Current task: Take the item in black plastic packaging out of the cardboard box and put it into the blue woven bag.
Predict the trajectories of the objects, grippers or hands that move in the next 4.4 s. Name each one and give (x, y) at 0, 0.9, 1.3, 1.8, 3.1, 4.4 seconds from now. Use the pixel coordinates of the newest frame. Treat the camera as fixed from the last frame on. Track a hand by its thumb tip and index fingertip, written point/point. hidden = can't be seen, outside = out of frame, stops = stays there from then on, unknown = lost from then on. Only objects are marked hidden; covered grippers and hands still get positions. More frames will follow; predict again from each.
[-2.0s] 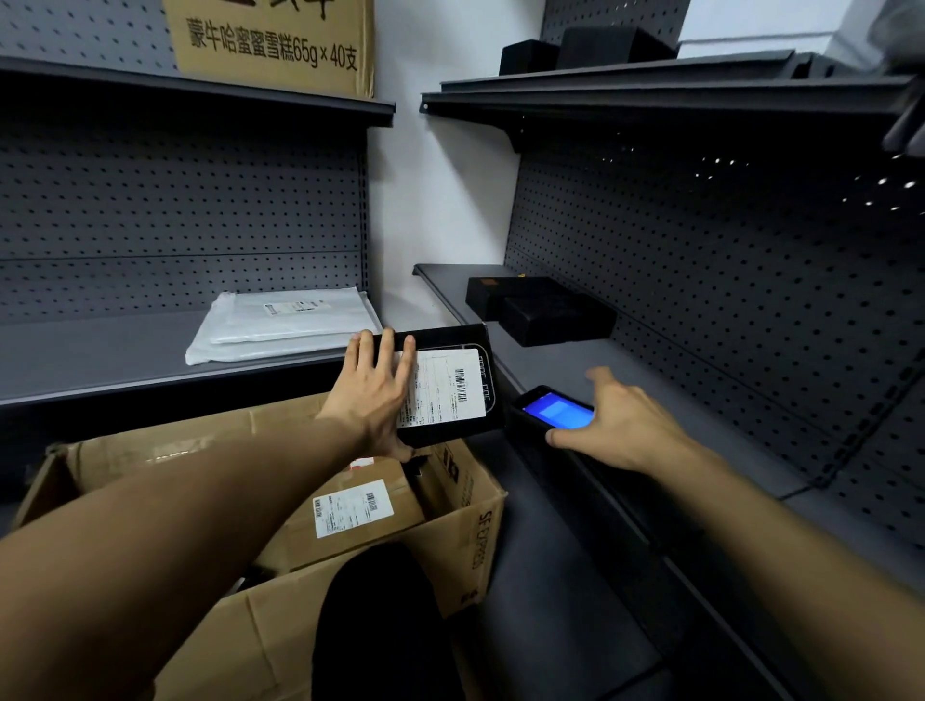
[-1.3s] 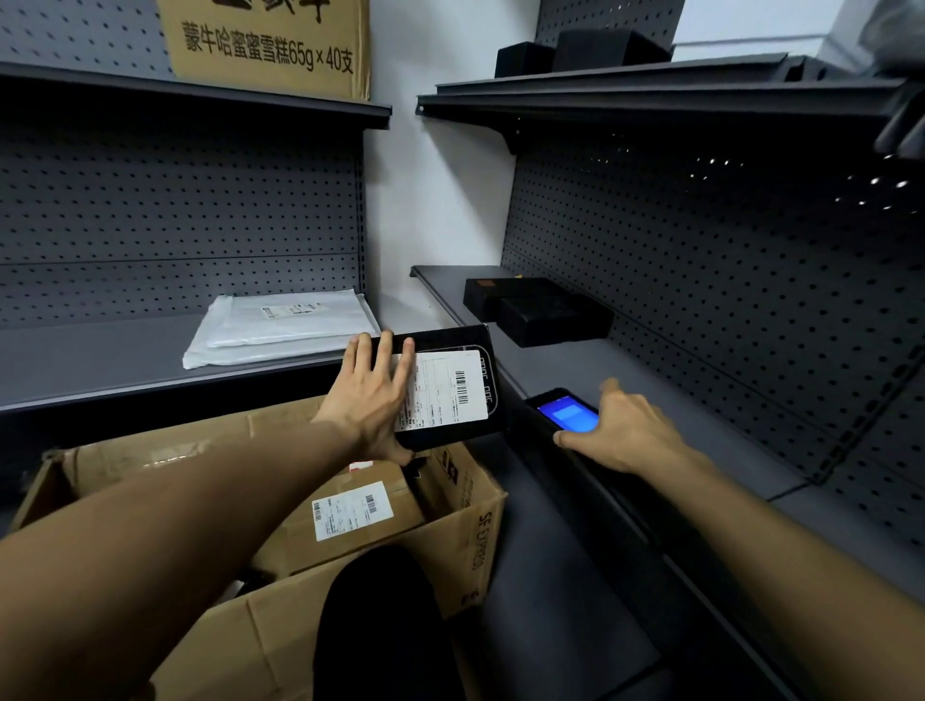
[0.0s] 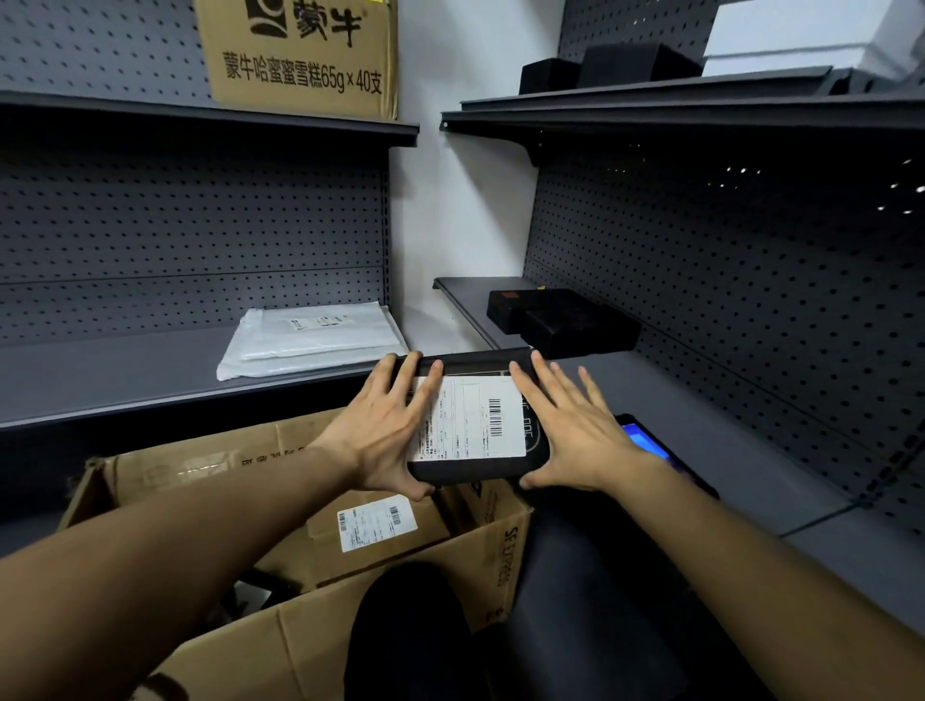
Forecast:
black box with white shipping label: (470, 416) (295, 391) (109, 404) outside outside hidden
left hand: (445, 490)/(433, 358) (265, 479)/(241, 337) (75, 513)/(22, 354) outside outside outside
right hand: (518, 486)/(518, 358) (352, 454)/(344, 319) (195, 463)/(164, 317) outside outside outside

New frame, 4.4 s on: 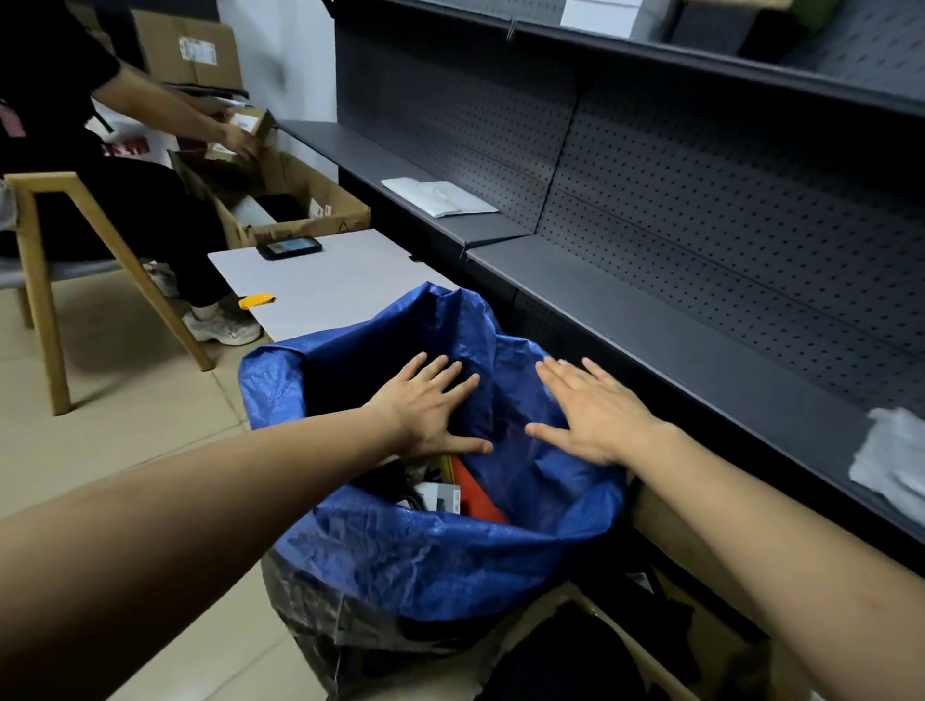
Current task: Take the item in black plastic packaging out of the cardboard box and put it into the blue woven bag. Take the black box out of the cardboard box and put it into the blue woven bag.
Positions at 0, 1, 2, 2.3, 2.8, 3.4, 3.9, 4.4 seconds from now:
black plastic-wrapped parcel with white label: (652, 627) (652, 627) (652, 627) (652, 627) (652, 627) (652, 627) (652, 627) (673, 640)
left hand: (492, 444)/(480, 367) (808, 555)/(788, 438) (821, 660)/(813, 576) (807, 673)/(799, 594) (795, 691)/(790, 624) (704, 576)/(703, 534) (695, 639)/(688, 588) (685, 613)/(691, 596)
right hand: (529, 423)/(542, 355) (866, 534)/(904, 469) (916, 680)/outside (869, 690)/(910, 649) (825, 680)/(853, 636) (782, 675)/(804, 626) (726, 652)/(746, 607) (716, 657)/(731, 622)

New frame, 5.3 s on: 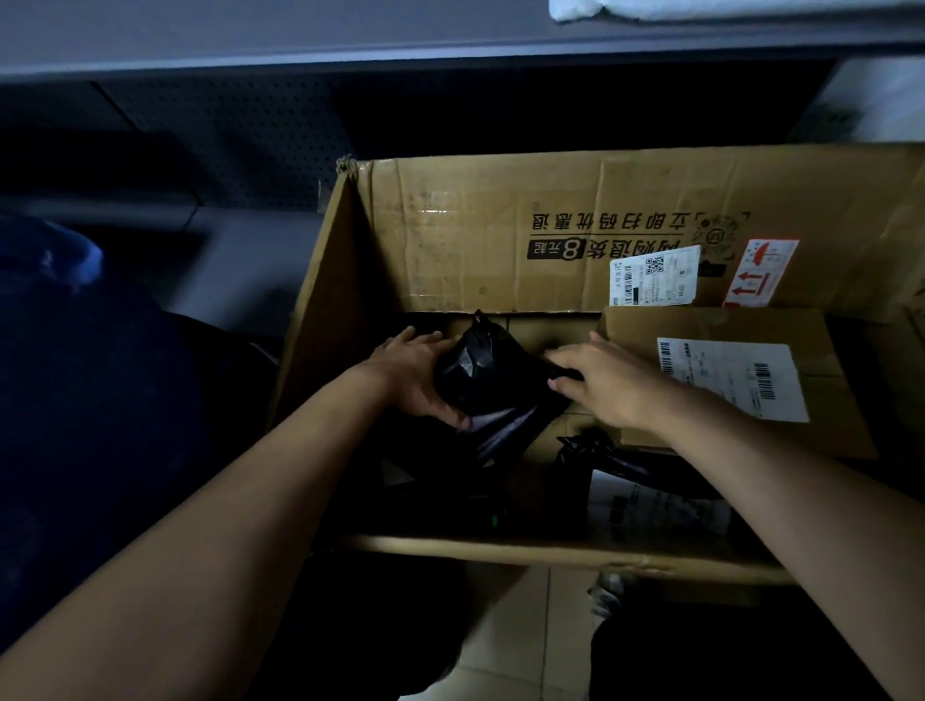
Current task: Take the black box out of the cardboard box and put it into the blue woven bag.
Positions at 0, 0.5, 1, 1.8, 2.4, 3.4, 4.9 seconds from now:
black plastic-wrapped parcel with white label: (484, 373) (490, 372) (481, 425) (478, 424) (517, 390) hidden hidden
left hand: (468, 424)/(453, 333) (479, 423)/(478, 340) (444, 481)/(453, 364) (447, 481)/(451, 364) (481, 454)/(469, 305) (834, 498)/(903, 104) unknown
right hand: (548, 382)/(529, 368) (544, 338)/(541, 349) (497, 427)/(515, 363) (513, 471)/(511, 372) (544, 437)/(550, 310) outside unknown

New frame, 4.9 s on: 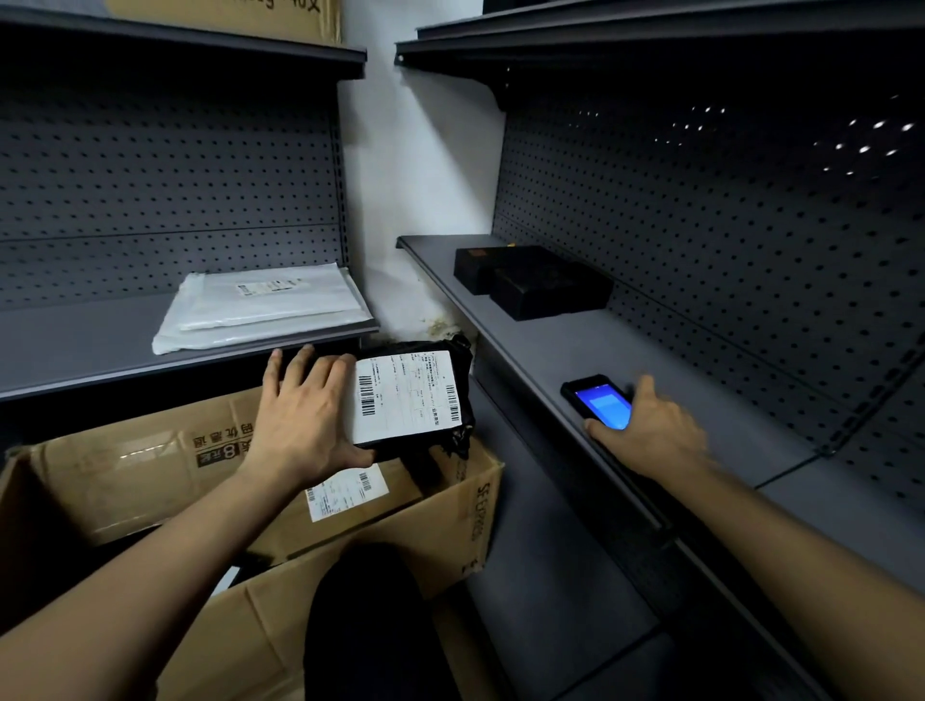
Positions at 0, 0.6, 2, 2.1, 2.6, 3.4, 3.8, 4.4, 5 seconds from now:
black plastic-wrapped parcel with white label: (405, 396) (409, 388) (403, 394) (404, 399) (392, 396) (128, 429) outside hidden hidden
left hand: (380, 457)/(348, 356) (385, 451)/(354, 351) (375, 464)/(343, 364) (375, 466)/(345, 366) (365, 469)/(334, 364) (149, 520)/(95, 386) outside outside outside
right hand: (587, 421)/(639, 397) (579, 416)/(638, 420) (587, 415)/(639, 413) (590, 416)/(643, 416) (471, 451)/(491, 326) (246, 457)/(238, 335) outside outside outside

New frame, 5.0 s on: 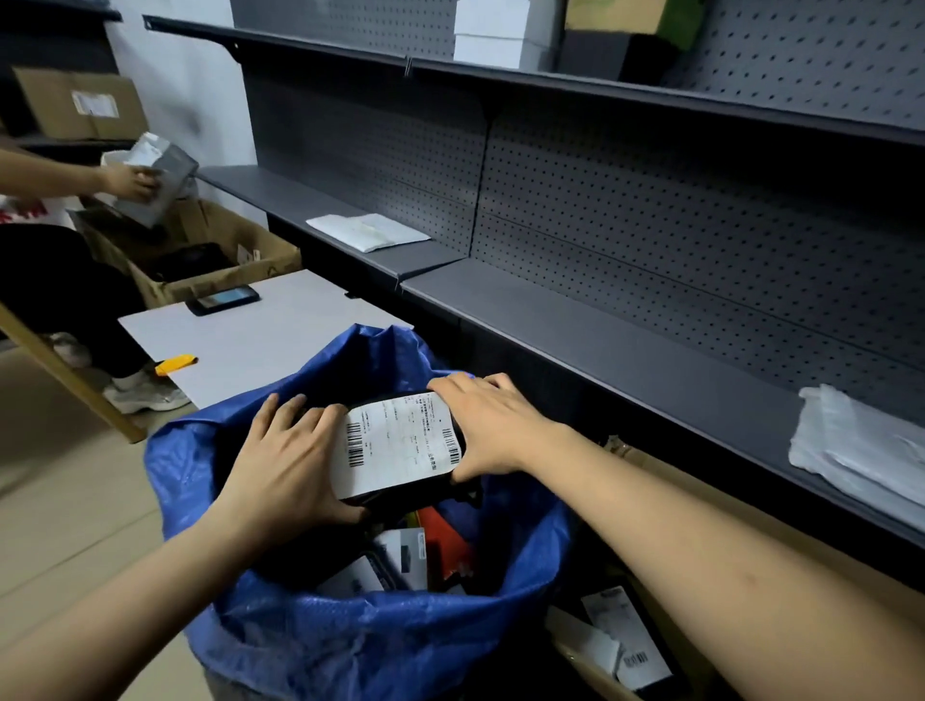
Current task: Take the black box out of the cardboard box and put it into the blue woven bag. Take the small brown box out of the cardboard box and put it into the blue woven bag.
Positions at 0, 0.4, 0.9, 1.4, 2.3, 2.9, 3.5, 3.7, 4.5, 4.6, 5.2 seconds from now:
black plastic-wrapped parcel with white label: (396, 445) (365, 481) (360, 544) (360, 544) hidden hidden hidden hidden hidden hidden hidden
left hand: (380, 520)/(343, 420) (354, 555)/(320, 471) (348, 560)/(330, 432) (397, 507)/(379, 427) (751, 600)/(718, 502) (766, 649)/(747, 571) (699, 596)/(701, 549) (687, 601)/(689, 558) (649, 615)/(657, 583) (639, 617)/(649, 585) (621, 631)/(615, 603)
right hand: (449, 482)/(433, 392) (430, 514)/(409, 437) (422, 534)/(391, 426) (440, 502)/(436, 407) (806, 601)/(810, 501) (876, 676)/(888, 595) (782, 657)/(801, 599) (755, 652)/(779, 594) (669, 670)/(702, 609) (655, 675)/(690, 618) (631, 692)/(664, 634)

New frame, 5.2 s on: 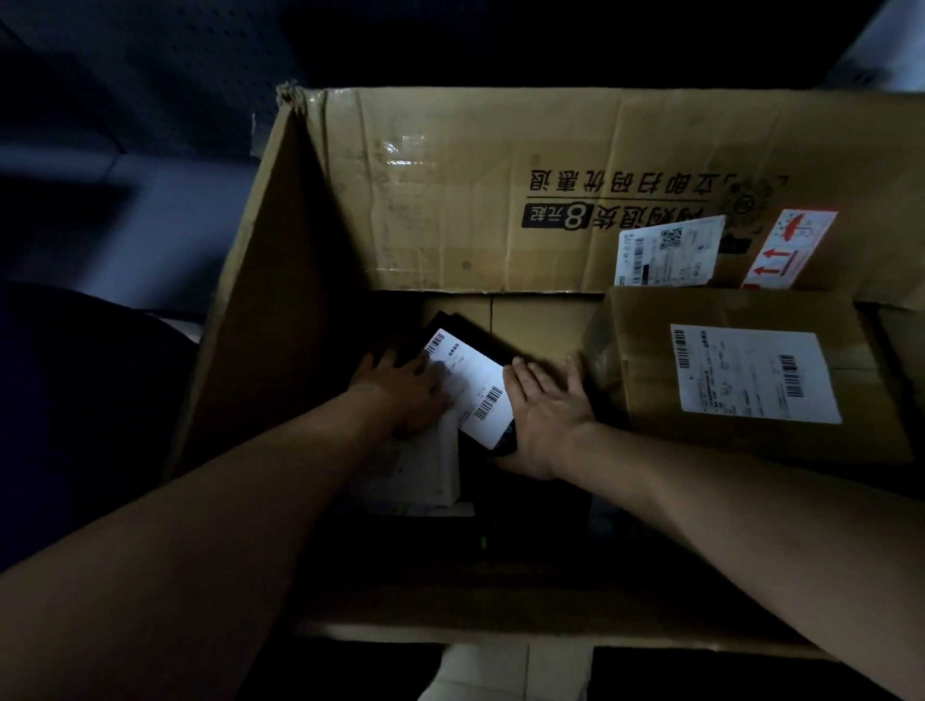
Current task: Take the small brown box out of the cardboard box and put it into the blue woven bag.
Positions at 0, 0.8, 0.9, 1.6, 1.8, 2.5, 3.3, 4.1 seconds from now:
flat black box with white label and fine print: (468, 387) (487, 383) (491, 380) (492, 367) (489, 371) (490, 376) (578, 385) hidden
left hand: (451, 392)/(442, 356) (463, 409)/(458, 322) (464, 410)/(455, 316) (447, 423)/(455, 308) (433, 433)/(455, 317) (432, 445)/(454, 307) (497, 528)/(516, 225) unknown
right hand: (482, 455)/(510, 358) (523, 451)/(513, 335) (528, 445)/(512, 331) (535, 430)/(509, 316) (534, 431)/(509, 317) (538, 456)/(515, 314) (671, 553)/(653, 241) unknown

